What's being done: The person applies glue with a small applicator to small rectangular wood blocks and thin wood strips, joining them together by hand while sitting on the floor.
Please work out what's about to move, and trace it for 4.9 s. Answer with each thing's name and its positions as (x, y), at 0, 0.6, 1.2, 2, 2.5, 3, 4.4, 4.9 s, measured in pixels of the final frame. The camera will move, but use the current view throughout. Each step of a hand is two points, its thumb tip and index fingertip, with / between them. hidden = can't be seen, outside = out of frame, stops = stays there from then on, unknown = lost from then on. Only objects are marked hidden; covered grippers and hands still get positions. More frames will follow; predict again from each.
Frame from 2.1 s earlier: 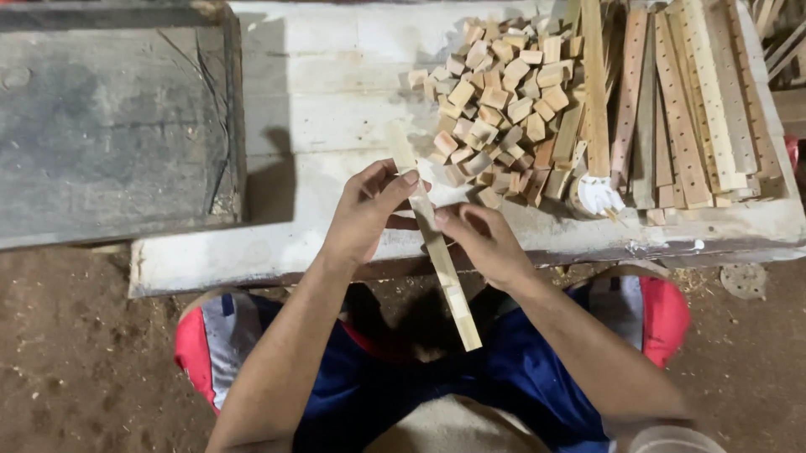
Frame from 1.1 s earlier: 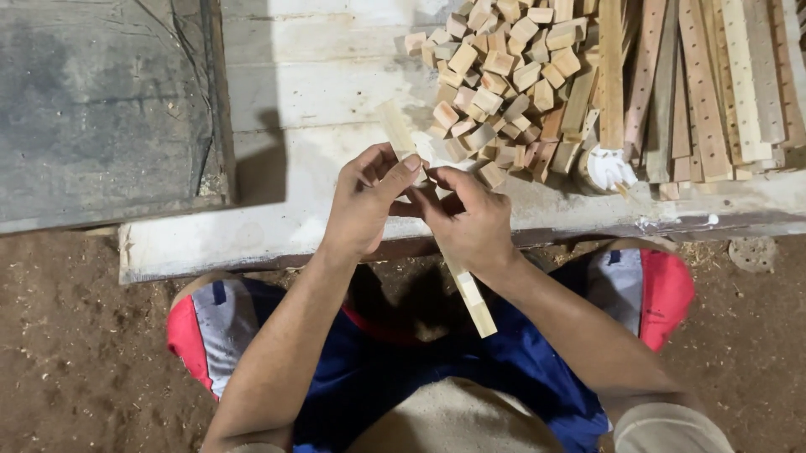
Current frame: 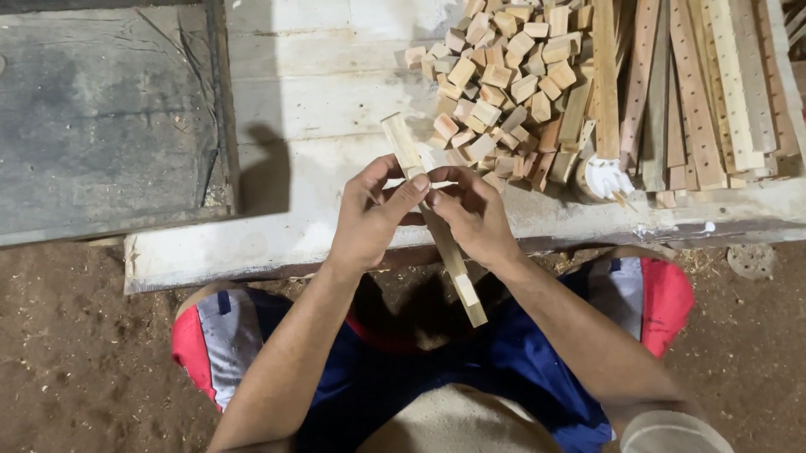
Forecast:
pale wood strip with glued blocks: (435, 220) (431, 222) (356, 233) outside outside outside outside outside
left hand: (431, 177)/(426, 162) (411, 171)/(404, 163) (393, 251)/(360, 211) (43, 245)/(26, 226) outside outside outside outside
right hand: (427, 188)/(430, 172) (433, 194)/(429, 193) (372, 219)/(376, 218) (185, 272)/(206, 259) (220, 294)/(233, 294) (49, 269)/(52, 248) outside outside

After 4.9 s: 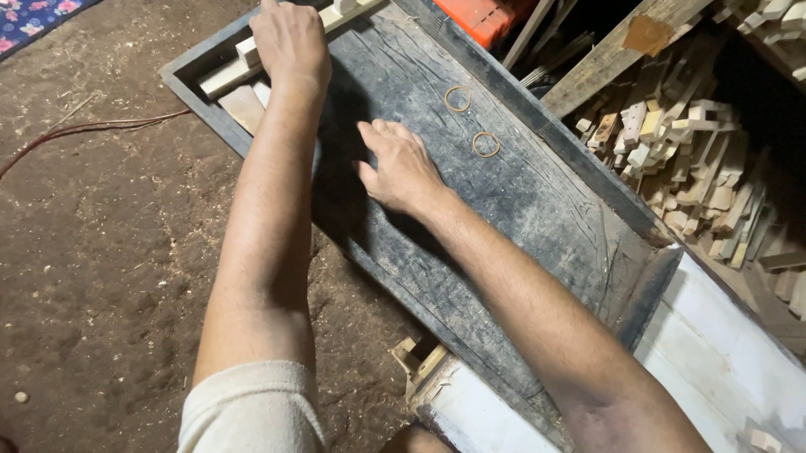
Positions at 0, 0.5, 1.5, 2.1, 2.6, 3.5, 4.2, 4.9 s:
flat wood offcuts: (248, 106) (248, 106) (266, 116) (431, 141) (430, 140) (457, 207) (416, 269) (382, 321)
tan rubber band: (485, 145) (485, 145) (485, 145) (485, 145) (484, 146) (506, 197) (381, 333) hidden
tan rubber band: (457, 99) (457, 99) (457, 99) (457, 99) (457, 99) (515, 178) (384, 325) hidden
left hand: (303, 43)/(307, 40) (296, 44)/(309, 41) (300, 109)/(304, 122) (421, 125)/(408, 108) (428, 129)/(416, 112) (470, 184)/(465, 183) (354, 339)/(342, 326) (362, 127)/(363, 120)
right hand: (357, 165)/(360, 124) (357, 165)/(359, 127) (393, 139)/(387, 124) (481, 129)/(477, 124) (483, 136)/(484, 137) (512, 180)/(512, 191) (384, 346)/(392, 343) (414, 226)/(412, 196)

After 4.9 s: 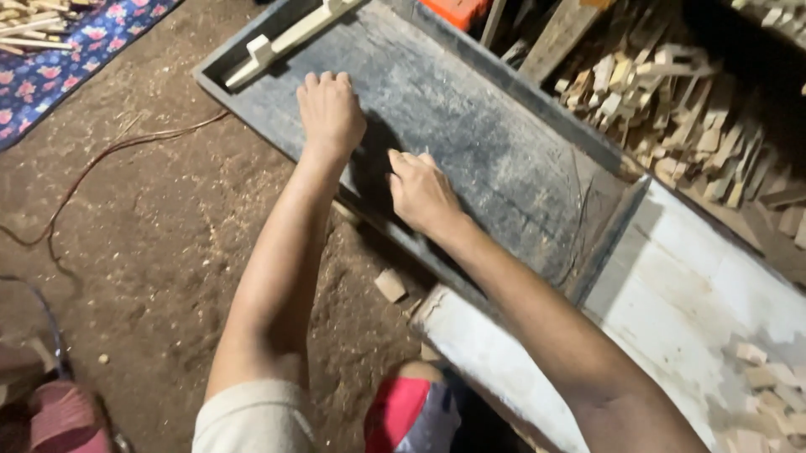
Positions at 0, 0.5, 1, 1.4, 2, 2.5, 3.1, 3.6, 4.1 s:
left hand: (346, 102)/(346, 96) (354, 48)/(347, 40) (363, 53)/(345, 31) (449, 140)/(440, 121) (710, 368)/(707, 328) outside/(783, 446) outside outside outside
right hand: (393, 177)/(389, 153) (379, 101)/(375, 84) (387, 98)/(379, 77) (469, 160)/(467, 122) (758, 377)/(782, 337) outside outside outside outside

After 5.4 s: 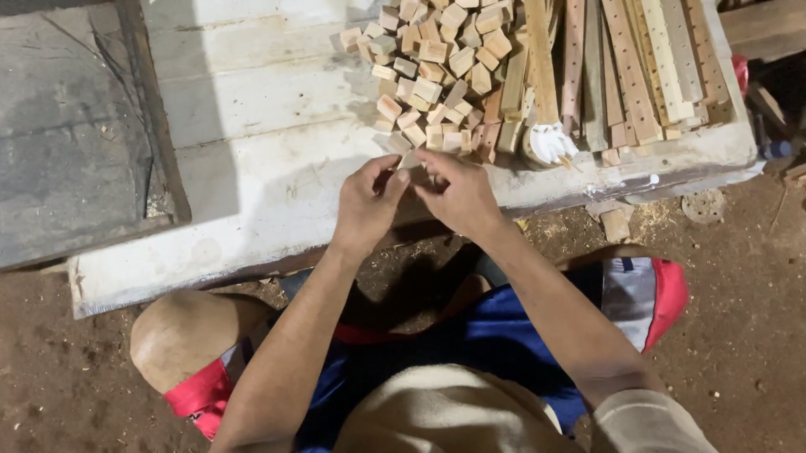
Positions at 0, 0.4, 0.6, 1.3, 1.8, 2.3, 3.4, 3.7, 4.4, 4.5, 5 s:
small pale wood block: (407, 162) (391, 155) (384, 164) (359, 171) (388, 180) (410, 175) (445, 189) (449, 194) (449, 194) (448, 195) (443, 201)
thin glue applicator stick: hidden hidden hidden hidden hidden (583, 152) (541, 167) (466, 198) (467, 195) (460, 212) (459, 210)
left hand: (403, 174)/(396, 164) (384, 177)/(382, 163) (379, 176)/(380, 167) (357, 183)/(352, 175) (386, 191)/(381, 171) (411, 191)/(403, 173) (439, 196)/(444, 179) (438, 198)/(452, 182) (434, 200)/(451, 182) (433, 201)/(450, 182) (427, 207)/(444, 188)
right hand: (411, 182)/(414, 152) (435, 114)/(443, 86) (419, 102)/(433, 84) (411, 195)/(418, 173) (530, 161)/(529, 154) (565, 168)/(567, 164) (543, 173)/(534, 186) (486, 209)/(480, 215) (483, 209)/(476, 211) (479, 213)/(473, 215) (473, 211)/(468, 211)

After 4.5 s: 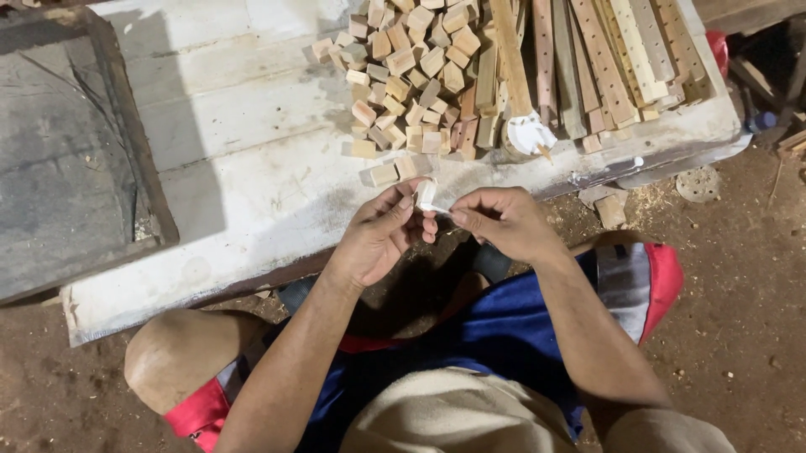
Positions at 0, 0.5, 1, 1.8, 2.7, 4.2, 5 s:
small pale wood block: (426, 194) (421, 201) (368, 201) hidden hidden hidden (343, 207)
small pale wood block: (383, 174) (383, 174) (383, 174) (383, 174) (401, 199) (406, 202) (432, 188)
thin glue applicator stick: (440, 210) (439, 208) (407, 191) (417, 183) (416, 203) (421, 219) (457, 199)
left hand: (410, 201)/(427, 181) (405, 207)/(422, 188) (369, 201)/(362, 187) (365, 202)/(342, 176) (387, 197)/(401, 176) (393, 198)/(408, 181) (430, 187)/(430, 173)
right hand: (458, 210)/(453, 212) (452, 208)/(447, 209) (423, 197)/(422, 204) (432, 191)/(431, 198) (432, 206)/(430, 214) (434, 216)/(431, 216) (466, 206)/(474, 184)

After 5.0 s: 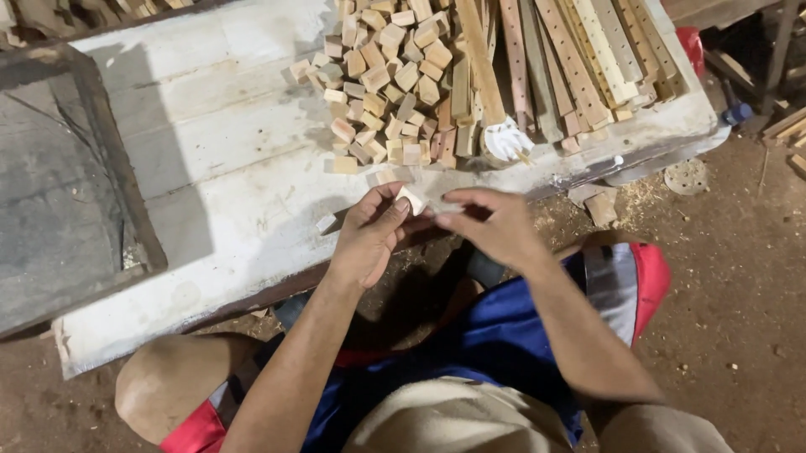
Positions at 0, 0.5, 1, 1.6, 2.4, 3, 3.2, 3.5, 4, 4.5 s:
small pale wood block: (411, 200) (464, 170) (561, 132) (491, 153) (402, 194) (427, 239) (439, 233) (439, 230) (450, 184) (505, 115)
tan perforated wood strip: (480, 55) (480, 55) (480, 10) (406, 103) (370, 237) (419, 257) (417, 256) (415, 255) (416, 204) (450, 88)
left hand: (407, 199)/(408, 186) (450, 178)/(447, 170) (515, 85)/(473, 81) (451, 178)/(456, 161) (373, 235)/(364, 205) (430, 259)/(428, 227) (418, 250)/(419, 226) (415, 241)/(418, 223) (398, 171)/(388, 163) (445, 65)/(425, 57)
right hand: (445, 216)/(452, 194) (462, 181)/(467, 169) (549, 146)/(557, 136) (492, 155)/(487, 158) (401, 206)/(408, 191) (421, 249)/(440, 236) (436, 245)/(449, 234) (438, 241)/(450, 230) (446, 192)/(458, 185) (502, 123)/(506, 122)

